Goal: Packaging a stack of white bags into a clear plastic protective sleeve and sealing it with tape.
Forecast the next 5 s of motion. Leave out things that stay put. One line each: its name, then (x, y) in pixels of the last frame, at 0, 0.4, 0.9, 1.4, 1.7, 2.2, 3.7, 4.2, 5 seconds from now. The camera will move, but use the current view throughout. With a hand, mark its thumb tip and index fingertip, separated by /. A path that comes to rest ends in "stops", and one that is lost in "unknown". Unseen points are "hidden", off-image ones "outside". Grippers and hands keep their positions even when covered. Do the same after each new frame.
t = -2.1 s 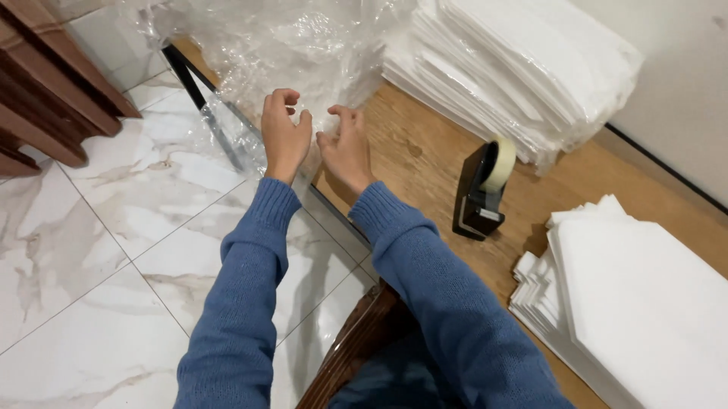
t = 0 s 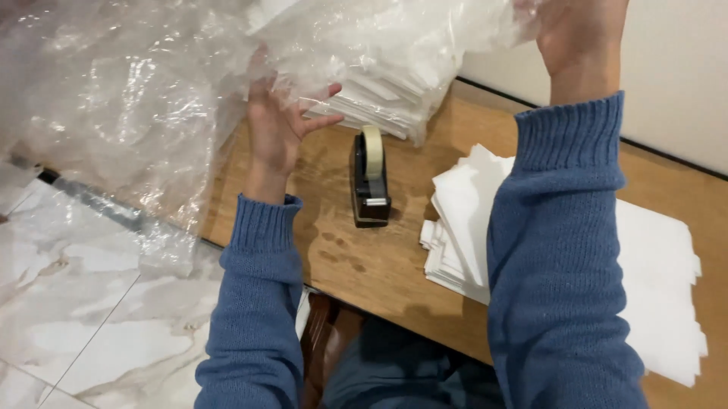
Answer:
stack of white bags: (626, 267) (626, 267) (626, 267) (626, 267) (626, 267) (626, 267) (552, 253) (551, 251) (579, 259)
clear plastic sleeve: (381, 40) (538, 110) (568, 125) (565, 115) (571, 116) (590, 125) (576, 90) (576, 92) (575, 100)
left hand: (258, 74)/(262, 52) (455, 97)/(397, 29) (557, 217)/(575, 170) (601, 183)/(595, 182) (602, 166)/(596, 177) (581, 32)/(543, 71) (536, 60)/(533, 69) (535, 48)/(530, 58) (539, 29)/(532, 39)

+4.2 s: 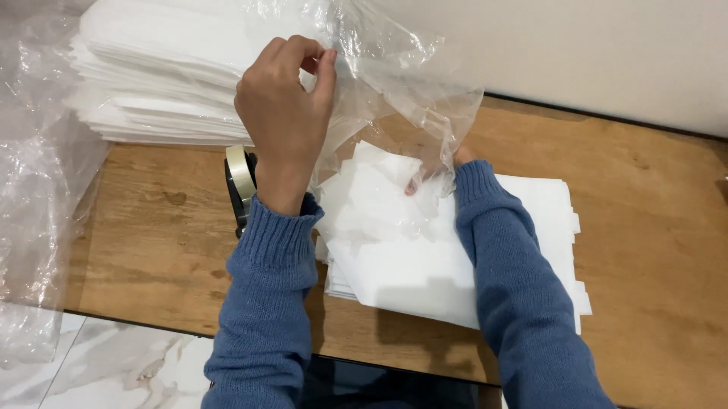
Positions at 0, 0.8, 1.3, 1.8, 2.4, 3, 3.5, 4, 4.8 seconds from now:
stack of white bags: (446, 241) (464, 248) (692, 287) (508, 269) (508, 262) (499, 282) (532, 262) (533, 259) (532, 248)
clear plastic sleeve: (387, 91) (397, 96) (447, 124) (453, 97) (422, 74) (452, 90) (471, 89) (474, 101) (492, 88)
left hand: (326, 50)/(324, 63) (331, 26)/(325, 39) (438, 72)/(427, 83) (454, 102)/(464, 81) (391, 116)/(389, 133) (422, 114)/(499, 97) (448, 152)/(537, 148) (491, 199)/(570, 192) (440, 161)/(428, 128)
right hand: (412, 191)/(397, 145) (439, 203)/(445, 188) (638, 237)/(651, 185) (526, 230)/(517, 180) (515, 223)/(519, 183) (499, 250)/(500, 202) (530, 215)/(574, 127) (531, 202)/(541, 152) (541, 203)/(552, 178)

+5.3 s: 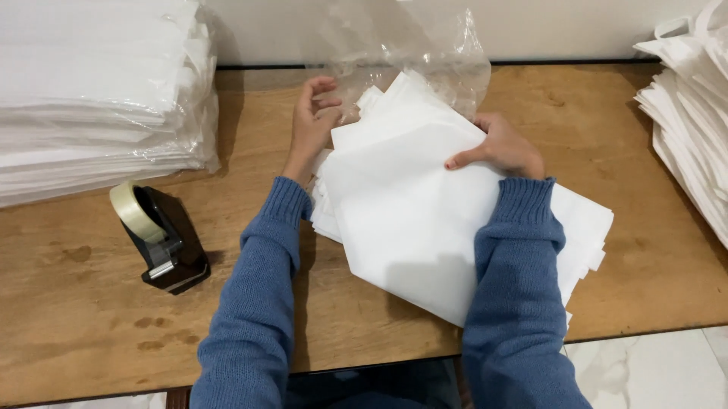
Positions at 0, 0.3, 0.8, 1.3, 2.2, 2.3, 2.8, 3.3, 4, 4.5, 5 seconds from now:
stack of white bags: (455, 210) (455, 206) (458, 210) (454, 207) (460, 208) (459, 206) (457, 203) (463, 195) (448, 188) (403, 242) (404, 248)
clear plastic sleeve: (398, 55) (396, 50) (377, 55) (349, 58) (327, 87) (332, 92) (345, 80) (343, 80) (321, 70) (352, 82) (341, 79)
left hand: (338, 115)/(331, 81) (372, 73)/(324, 81) (318, 84)/(316, 72) (304, 127)/(305, 131) (363, 201)/(345, 205) (347, 199)/(332, 199) (301, 156)/(297, 154) (329, 189)/(322, 195) (326, 179)/(324, 188) (300, 152)/(302, 163) (299, 166)/(299, 174)
right hand: (441, 167)/(450, 138) (445, 169)/(443, 139) (446, 165)/(445, 140) (446, 167)/(451, 138) (450, 165)/(454, 138) (450, 162)/(452, 134) (455, 161)/(459, 132) (463, 152)/(467, 127) (463, 130)/(469, 108) (418, 166)/(428, 176) (407, 176)/(425, 180)

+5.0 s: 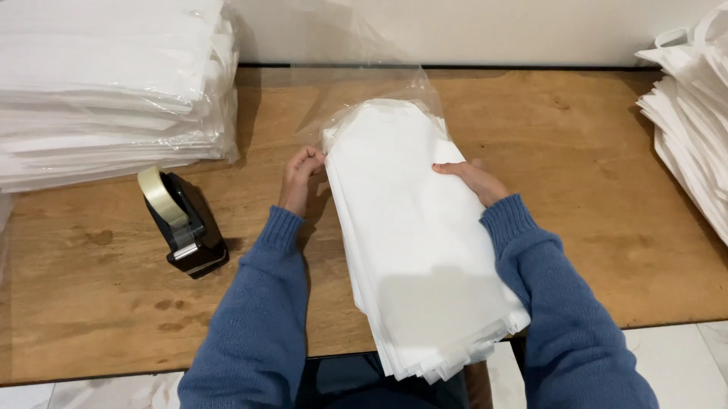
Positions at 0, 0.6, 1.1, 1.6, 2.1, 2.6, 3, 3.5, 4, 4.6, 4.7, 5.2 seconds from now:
stack of white bags: (419, 239) (414, 241) (420, 246) (418, 242) (420, 244) (408, 229) (416, 99) (426, 104) (416, 112) (405, 125) (407, 127) (408, 143)
clear plastic sleeve: (364, 74) (348, 83) (359, 80) (369, 95) (362, 98) (363, 97) (424, 59) (441, 69) (437, 78) (418, 92) (417, 94) (418, 100)
left hand: (321, 156)/(320, 164) (332, 169)/(313, 171) (353, 135)/(349, 125) (350, 173)/(341, 148) (333, 159)/(320, 176) (353, 172)/(331, 170) (344, 112)/(296, 51) (354, 124)/(313, 62) (354, 138)/(321, 82) (339, 156)/(296, 83) (346, 153)/(310, 81) (349, 172)/(329, 111)
right hand: (424, 168)/(439, 174) (429, 168)/(446, 171) (385, 175)/(379, 148) (380, 176)/(378, 147) (456, 160)/(457, 165) (439, 154)/(446, 159) (494, 119)/(507, 103) (581, 152)/(549, 62) (489, 167)/(515, 105) (457, 169)/(499, 118) (450, 167)/(496, 111) (454, 199)/(467, 138)

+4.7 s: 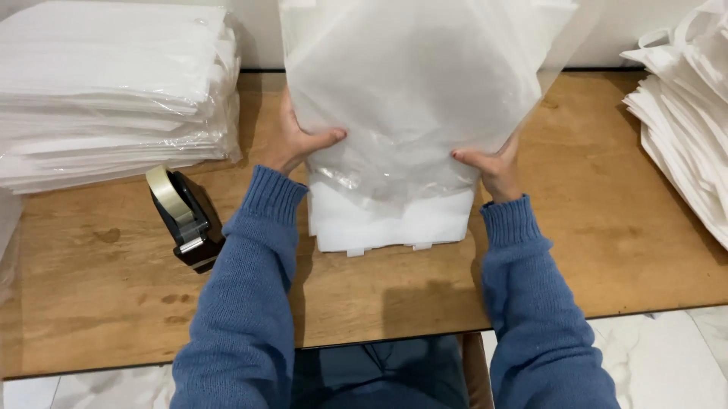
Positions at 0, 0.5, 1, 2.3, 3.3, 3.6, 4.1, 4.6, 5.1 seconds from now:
stack of white bags: (404, 119) (405, 136) (401, 130) (393, 144) (391, 183) (387, 176) (381, 167) (386, 161) (383, 153)
clear plastic sleeve: (412, 85) (412, 93) (406, 80) (390, 95) (379, 132) (376, 111) stops
left hand: (347, 144)/(312, 77) (349, 163)/(330, 107) (335, 153)/(279, 34) (350, 164)/(323, 119) (328, 142)/(285, 143) (356, 301)/(374, 187) (355, 278)/(376, 186) (376, 214)/(364, 154) (345, 228)/(394, 183)
right hand: (445, 157)/(487, 102) (450, 189)/(461, 131) (434, 171)/(450, 129) (438, 169)/(460, 120) (441, 146)/(464, 139) (457, 286)/(428, 212) (422, 269)/(394, 208) (398, 291)/(383, 276) (400, 251)/(389, 238)

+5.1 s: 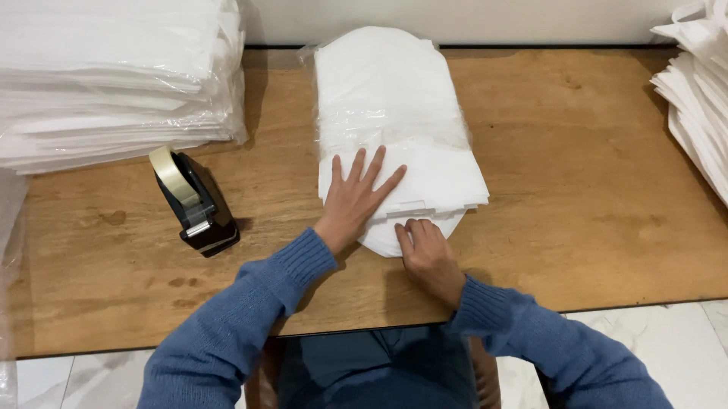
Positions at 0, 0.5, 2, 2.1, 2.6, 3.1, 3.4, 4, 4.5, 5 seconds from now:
stack of white bags: (392, 136) (393, 123) (395, 119) (395, 118) (395, 115) (397, 109) (396, 116) (398, 108) (385, 92) (375, 99)
clear plastic sleeve: (384, 93) (384, 93) (384, 93) (384, 93) (384, 93) (384, 93) (384, 93) (385, 96) (391, 170) (373, 126)
left hand: (352, 215)/(404, 168) (371, 183)/(423, 157) (373, 177)/(403, 144) (372, 178)/(403, 148) (378, 181)/(405, 148) (397, 185)/(418, 148) (407, 207)/(409, 153) (362, 140)/(366, 141) (400, 173)/(392, 169) (389, 201)/(386, 196)
right hand: (409, 240)/(397, 226) (411, 242)/(400, 208) (407, 222)/(401, 227) (403, 222)/(398, 225) (404, 217)/(393, 190) (406, 202)/(407, 196) (419, 208)/(396, 196) (410, 185)/(394, 163) (390, 169)/(381, 139) (375, 176)/(370, 136)

